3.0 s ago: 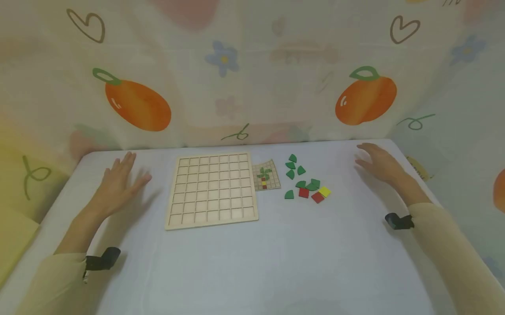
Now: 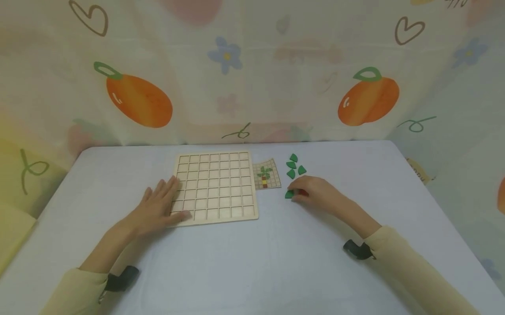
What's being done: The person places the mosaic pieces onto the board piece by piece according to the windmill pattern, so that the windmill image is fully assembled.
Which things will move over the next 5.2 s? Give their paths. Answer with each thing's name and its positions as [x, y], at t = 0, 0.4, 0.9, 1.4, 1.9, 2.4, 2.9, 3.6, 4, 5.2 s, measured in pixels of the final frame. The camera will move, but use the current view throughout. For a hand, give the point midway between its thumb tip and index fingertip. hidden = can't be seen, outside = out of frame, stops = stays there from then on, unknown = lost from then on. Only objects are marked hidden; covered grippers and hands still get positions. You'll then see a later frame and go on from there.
green quarter-circle tile: [290, 194] [290, 195] [290, 195] [284, 190] [270, 177] [250, 167] [235, 162] [219, 161] [215, 164] [214, 166]
right hand: [285, 196] [285, 197] [283, 198] [280, 191] [265, 175] [245, 165] [231, 159] [214, 158] stops

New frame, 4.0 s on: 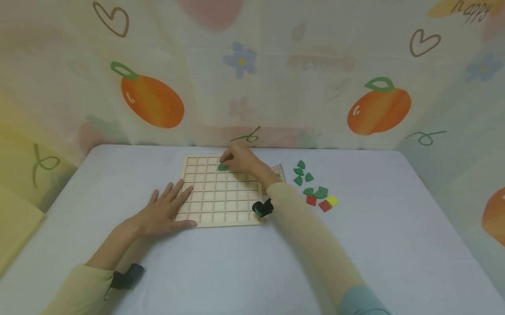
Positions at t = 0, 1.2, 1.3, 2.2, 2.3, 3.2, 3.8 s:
right hand: [217, 163] [220, 161] [221, 159] [254, 164] [258, 165] [289, 171] [304, 173]

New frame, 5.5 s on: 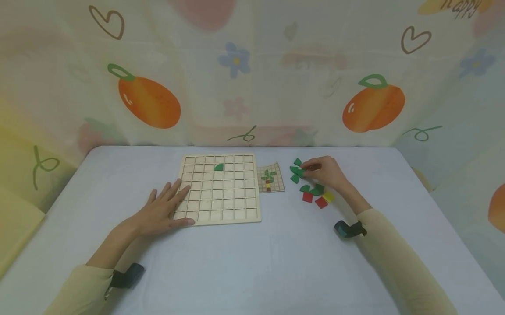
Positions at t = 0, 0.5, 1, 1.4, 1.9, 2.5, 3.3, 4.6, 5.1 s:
green quarter-circle tile: [301, 173] [294, 168] [279, 165] [265, 167] [249, 169] [228, 172] [219, 174] stops
right hand: [297, 171] [290, 166] [276, 163] [261, 165] [245, 167] [224, 168] [214, 171] [216, 169] [233, 158]

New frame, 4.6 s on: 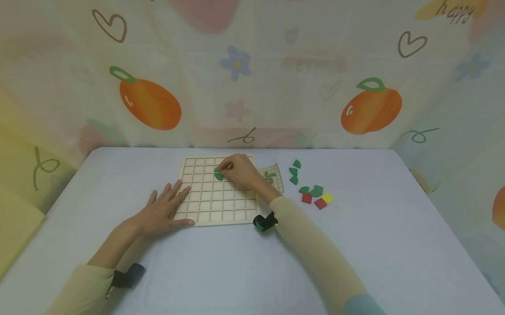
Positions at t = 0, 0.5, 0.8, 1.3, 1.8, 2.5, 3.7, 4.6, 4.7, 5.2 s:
green quarter-circle tile: [297, 164] [297, 164] [297, 164] [297, 164] [297, 164] [296, 164] [292, 157] [267, 157] [264, 158] [249, 164]
right hand: [216, 171] [233, 160] [247, 157] [271, 152] [288, 156] [290, 162] [286, 158] [262, 155] [259, 156] [243, 163]

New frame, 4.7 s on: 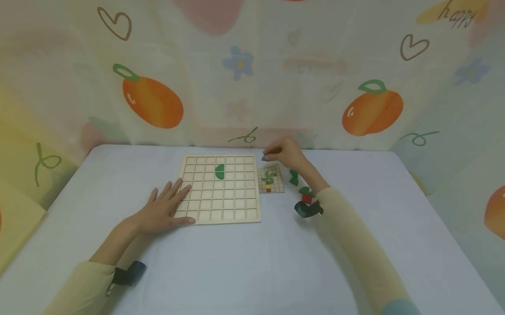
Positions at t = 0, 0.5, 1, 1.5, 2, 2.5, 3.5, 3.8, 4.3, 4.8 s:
green quarter-circle tile: [265, 157] [250, 164] [235, 173] [230, 176] stops
right hand: [260, 156] [244, 162] [230, 170] [224, 172] [225, 173] [236, 165] [280, 165] [285, 168] [290, 174] [290, 176]

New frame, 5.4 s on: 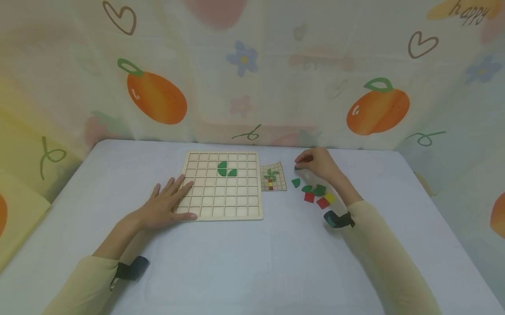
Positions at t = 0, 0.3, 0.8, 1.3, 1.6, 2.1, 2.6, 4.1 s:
green quarter-circle tile: [297, 167] [292, 162] [283, 161] [265, 164] [252, 168] [245, 170] [242, 173] [242, 173]
right hand: [291, 164] [287, 162] [277, 161] [260, 164] [249, 167] [241, 167] [238, 170] [263, 165]

